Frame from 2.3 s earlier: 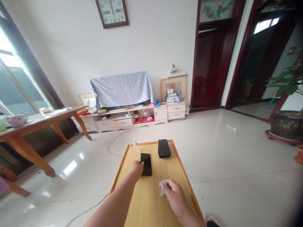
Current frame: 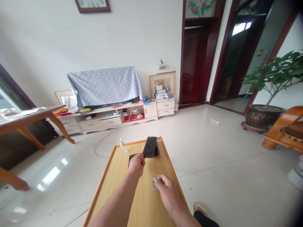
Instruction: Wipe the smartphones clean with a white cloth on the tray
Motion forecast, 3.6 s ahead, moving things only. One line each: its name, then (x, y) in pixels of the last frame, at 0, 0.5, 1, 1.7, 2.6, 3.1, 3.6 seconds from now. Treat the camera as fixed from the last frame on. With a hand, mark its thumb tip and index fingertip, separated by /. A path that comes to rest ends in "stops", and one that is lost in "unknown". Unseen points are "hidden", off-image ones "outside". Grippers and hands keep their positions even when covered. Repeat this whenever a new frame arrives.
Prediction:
white cloth: (155, 183) (165, 182) (147, 207) (144, 208) (140, 205) (126, 215) (121, 221)
black smartphone with back sticker: (150, 147) (135, 212) outside outside outside outside outside
left hand: (142, 152)/(143, 152) (120, 215)/(121, 213) outside outside outside outside outside
right hand: (156, 178)/(155, 184) (164, 183)/(166, 181) (144, 226)/(142, 220) outside outside outside outside

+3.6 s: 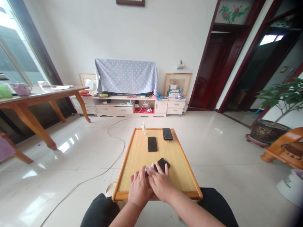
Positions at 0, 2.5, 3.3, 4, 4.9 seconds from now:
white cloth: (151, 167) (161, 165) stops
black smartphone with back sticker: (158, 168) (156, 175) stops
black smartphone: (168, 134) (139, 149) (136, 171) hidden (135, 165)
black smartphone: hidden hidden (134, 161) (142, 169) (142, 166)
white smartphone: hidden hidden (134, 153) (148, 153) (154, 155)
right hand: (151, 175)/(146, 168) (139, 152)/(141, 153) (138, 175)/(140, 181) (151, 154)/(153, 155) (163, 154)/(163, 152)

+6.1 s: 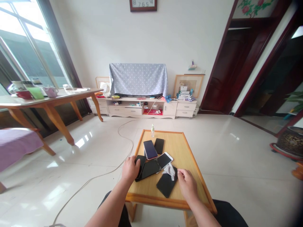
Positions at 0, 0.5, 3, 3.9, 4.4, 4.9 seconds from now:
dark blue smartphone with red edge: (150, 149) (150, 149) (147, 136) (148, 135) (147, 137) (145, 138)
left hand: (139, 160)/(136, 157) (142, 175)/(139, 167) (150, 139)/(146, 140) (150, 138)/(147, 138) (149, 138)/(146, 136) (159, 163)/(157, 157)

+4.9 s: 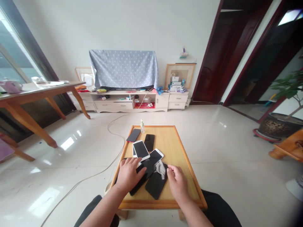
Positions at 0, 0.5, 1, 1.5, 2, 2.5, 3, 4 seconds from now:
white cloth: (160, 168) (164, 171) (176, 178) (173, 181) (162, 190) (171, 179) (161, 187) (155, 178)
black smartphone with back sticker: (157, 182) (157, 182) (160, 176) (164, 178) (166, 175) (164, 176) (166, 174) (166, 172)
left hand: (144, 167)/(143, 159) (147, 185)/(146, 175) (161, 208)/(156, 189) (165, 214)/(160, 191) (157, 211)/(154, 192) (158, 210)/(152, 191) (156, 210)/(153, 190) (154, 202)/(151, 182)
right hand: (169, 170)/(168, 166) (173, 176)/(172, 178) (185, 179)/(185, 179) (180, 188)/(177, 185) (164, 217)/(159, 198) (173, 203)/(169, 188) (164, 219)/(160, 198) (159, 192)/(154, 182)

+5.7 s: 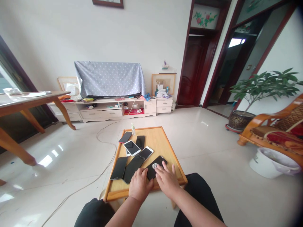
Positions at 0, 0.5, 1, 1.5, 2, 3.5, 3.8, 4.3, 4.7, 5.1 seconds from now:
white cloth: (155, 166) (165, 162) (166, 161) (167, 160) (168, 158) (185, 149) (168, 170) (177, 160) (154, 190) (157, 182)
black smartphone with back sticker: (155, 168) (159, 166) (162, 163) (159, 164) (158, 167) (171, 186) (164, 182) (158, 174) (155, 165) (157, 167)
left hand: (150, 179)/(149, 170) (154, 179)/(151, 172) (157, 175)/(154, 175) (159, 180)/(150, 164) (156, 186)/(151, 171) (172, 205)/(169, 200) (162, 197)/(158, 208) (151, 188)/(150, 193) (148, 183)/(151, 184) (152, 186)/(153, 189)
right hand: (158, 174)/(154, 167) (169, 167)/(164, 166) (161, 165)/(161, 166) (162, 168)/(161, 168) (173, 167)/(164, 157) (188, 155)/(184, 156) (176, 171)/(175, 174) (178, 165)/(179, 167) (159, 193)/(161, 196) (164, 178)/(166, 180)

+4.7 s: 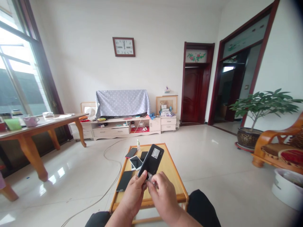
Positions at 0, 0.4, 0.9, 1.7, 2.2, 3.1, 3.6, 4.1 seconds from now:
white cloth: (150, 178) (152, 174) (156, 167) (170, 168) (168, 165) (153, 169) (155, 172) (158, 179)
black smartphone with back sticker: (151, 162) (153, 165) (157, 166) (156, 170) (156, 169) (158, 170) (153, 178) (153, 189)
left hand: (146, 172)/(148, 175) (148, 175)/(150, 180) (154, 176)/(156, 172) (148, 183)/(143, 163) (152, 174)/(154, 169) (155, 178)/(156, 171) (152, 179)/(155, 174) (151, 175)/(147, 175)
right hand: (153, 179)/(155, 183) (157, 170)/(159, 174) (158, 165)/(160, 168) (170, 164)/(169, 160) (167, 165)/(169, 167) (156, 165)/(157, 167) (159, 167)/(159, 170) (155, 179)/(153, 179)

